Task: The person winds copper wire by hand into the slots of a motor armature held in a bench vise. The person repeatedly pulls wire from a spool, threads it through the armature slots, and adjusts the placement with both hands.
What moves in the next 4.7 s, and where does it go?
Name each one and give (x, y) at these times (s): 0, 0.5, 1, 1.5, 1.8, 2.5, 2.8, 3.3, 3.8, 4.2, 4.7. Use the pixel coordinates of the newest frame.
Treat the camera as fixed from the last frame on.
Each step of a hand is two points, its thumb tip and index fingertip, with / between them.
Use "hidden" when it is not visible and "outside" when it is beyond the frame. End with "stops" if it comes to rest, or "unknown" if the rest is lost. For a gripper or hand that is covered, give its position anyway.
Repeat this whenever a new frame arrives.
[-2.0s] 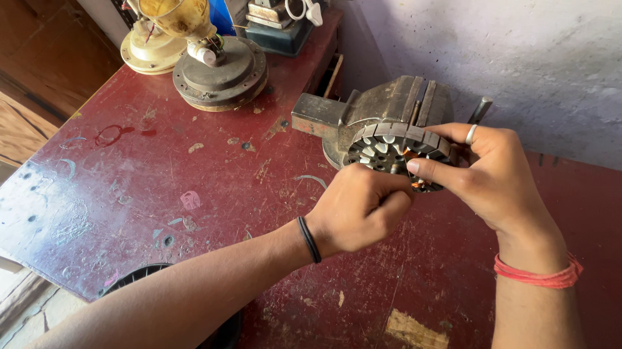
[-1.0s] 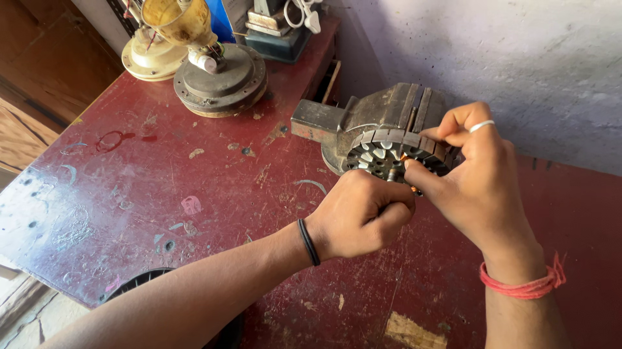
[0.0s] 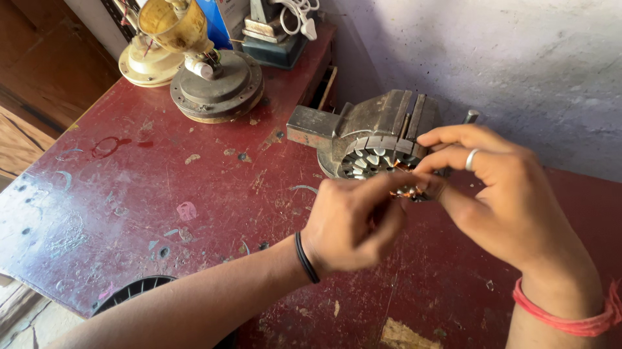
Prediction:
thin copper wire strand: (412, 174) (417, 172) (418, 164) (411, 157) (403, 159) (393, 173) (393, 173) (392, 172) (393, 181) (395, 178) (402, 188)
left hand: (396, 203)/(416, 187) (385, 186)/(406, 157) (387, 183)/(401, 169) (389, 168)/(382, 196) (387, 168)/(377, 198) (393, 194)/(381, 215) (407, 192)/(379, 225) (407, 203)/(382, 232) (415, 219)/(389, 239) (418, 222)/(387, 246) (428, 259)/(384, 262)
right hand: (423, 183)/(418, 172) (437, 181)/(431, 167) (439, 153)/(436, 148) (437, 143)/(437, 140) (428, 154)/(421, 137) (403, 167)/(401, 148) (401, 168)/(402, 149) (394, 177)/(400, 153) (401, 174)/(407, 149) (404, 168)/(412, 150) (427, 182)/(422, 153)

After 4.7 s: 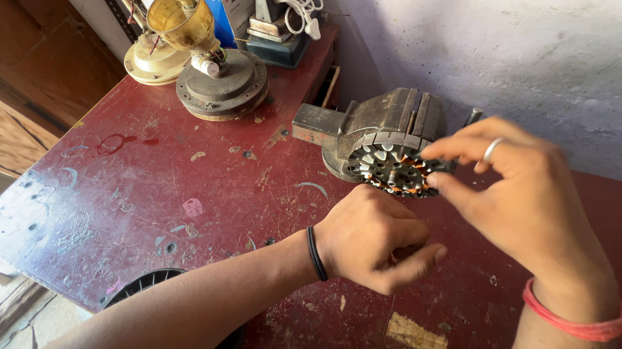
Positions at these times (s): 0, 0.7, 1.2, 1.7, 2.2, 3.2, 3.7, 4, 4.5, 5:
thin copper wire strand: (410, 184) (423, 167) (420, 163) (419, 158) (419, 155) (404, 147) (400, 155) (401, 159) (404, 160) (402, 165)
left hand: (436, 254)/(392, 257) (399, 183)/(419, 158) (404, 183)/(413, 167) (403, 176)/(409, 163) (406, 176)/(412, 163) (406, 163)/(391, 146) (410, 159)/(388, 154) (396, 164)/(388, 153) (403, 164)/(390, 161) (404, 170)/(395, 196)
right hand: (435, 179)/(430, 151) (433, 171)/(429, 166) (436, 157)/(437, 152) (439, 145)/(436, 138) (444, 139)/(438, 139) (418, 159)/(420, 132) (416, 162)/(416, 137) (412, 162)/(416, 134) (406, 169)/(405, 140) (413, 168)/(415, 141)

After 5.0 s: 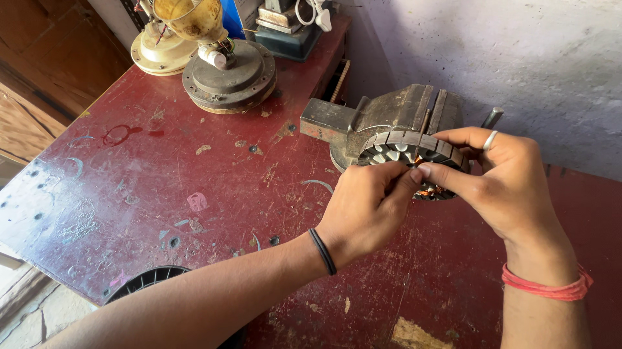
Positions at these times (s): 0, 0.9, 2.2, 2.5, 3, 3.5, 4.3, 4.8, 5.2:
black spool of copper wire: (175, 312) (175, 312) (175, 312) (175, 312) (175, 312) (175, 312) (207, 306) (270, 334) (202, 269)
thin copper wire strand: (416, 165) (419, 172) (424, 188) (421, 176) (422, 173) (427, 161) hidden hidden hidden
left hand: (419, 170)/(408, 197) (431, 199)/(439, 199) (404, 218)/(415, 224) (395, 198)/(406, 203) (394, 185)/(392, 192) (375, 105)/(397, 119) (175, 336)/(229, 249) outside/(252, 180) (106, 331)/(183, 153)
right hand: (428, 168)/(431, 139) (434, 178)/(433, 143) (444, 185)/(448, 151) (447, 184)/(456, 137) (534, 260)/(528, 268) (529, 265)/(522, 276) (376, 328)/(374, 325) outside/(343, 277) outside

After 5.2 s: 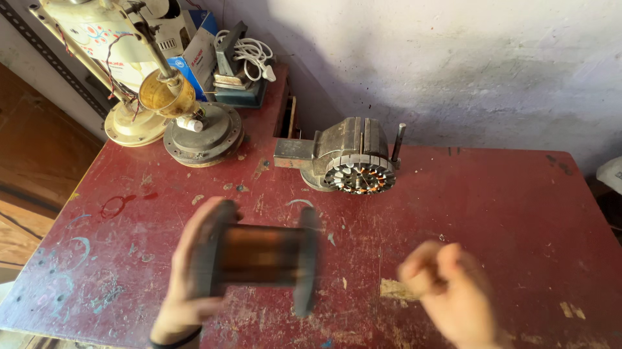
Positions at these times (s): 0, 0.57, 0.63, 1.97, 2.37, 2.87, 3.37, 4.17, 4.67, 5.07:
black spool of copper wire: (259, 256) (198, 281) (188, 259) (258, 307) stops
thin copper wire strand: hidden hidden hidden (442, 302) (405, 225) (369, 192) (368, 228) (362, 192) (370, 260) (372, 263)
left hand: (231, 289)/(223, 200) (152, 313)/(162, 228) (170, 290)/(152, 223) (361, 172)/(366, 151) (356, 171)/(367, 150) (349, 170)/(365, 149) (364, 171)/(366, 149) (356, 167)/(366, 149) (348, 158)/(340, 171) (368, 181)/(372, 188)
right hand: (451, 258)/(413, 283) (545, 277)/(551, 285) (536, 276)/(553, 293) (463, 299)/(469, 297) (468, 262)/(485, 262) (369, 190)/(384, 174) (380, 280)/(370, 267) (363, 197)/(361, 197) outside outside

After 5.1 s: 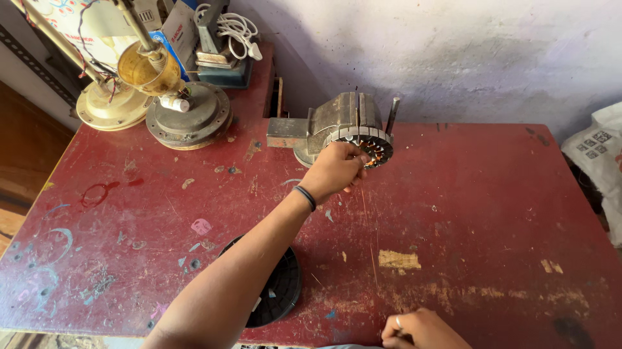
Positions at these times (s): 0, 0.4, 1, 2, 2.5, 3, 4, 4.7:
thin copper wire strand: (370, 238) (376, 209) (369, 208) (388, 179) (372, 149) (371, 141) (364, 143) (379, 207)
left hand: (365, 157)/(369, 164) (374, 238)/(376, 245) (367, 190)/(365, 197) (379, 186)/(384, 194) (364, 147)/(366, 145) (362, 151)/(364, 150) (360, 154)/(361, 158) (358, 173)/(357, 187)
right hand: (385, 342)/(384, 343) (406, 179)/(399, 178) (380, 256)/(376, 253) (372, 167)/(370, 157) (378, 147)/(378, 139) (380, 127)/(379, 125) (371, 122)/(368, 126) (394, 120)/(396, 115)

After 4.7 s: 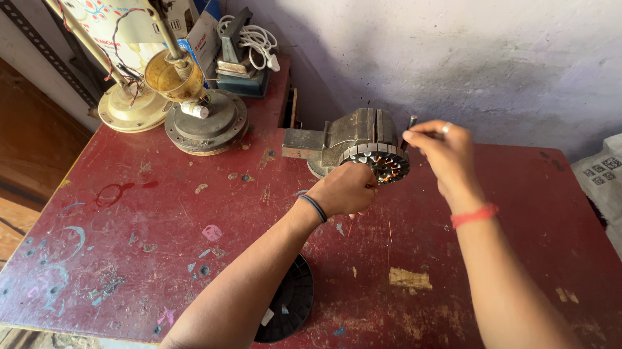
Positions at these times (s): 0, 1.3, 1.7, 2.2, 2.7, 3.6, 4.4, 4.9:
thin copper wire strand: (389, 223) (356, 255) (387, 207) (364, 230) (384, 213) (396, 177) (387, 155) (381, 152)
left hand: (370, 188)/(368, 203) (367, 181)/(368, 188) (370, 224)/(380, 233) (360, 196)/(360, 205) (375, 208)/(379, 216) (386, 179)/(394, 173) (377, 171)/(384, 166) (375, 171)/(379, 165)
right hand: (406, 137)/(409, 133) (351, 339)/(346, 332) (399, 193)/(392, 190) (368, 281)/(360, 275) (406, 233)/(393, 220) (409, 177)/(405, 174) (392, 136)/(394, 138) (384, 137)/(381, 141)

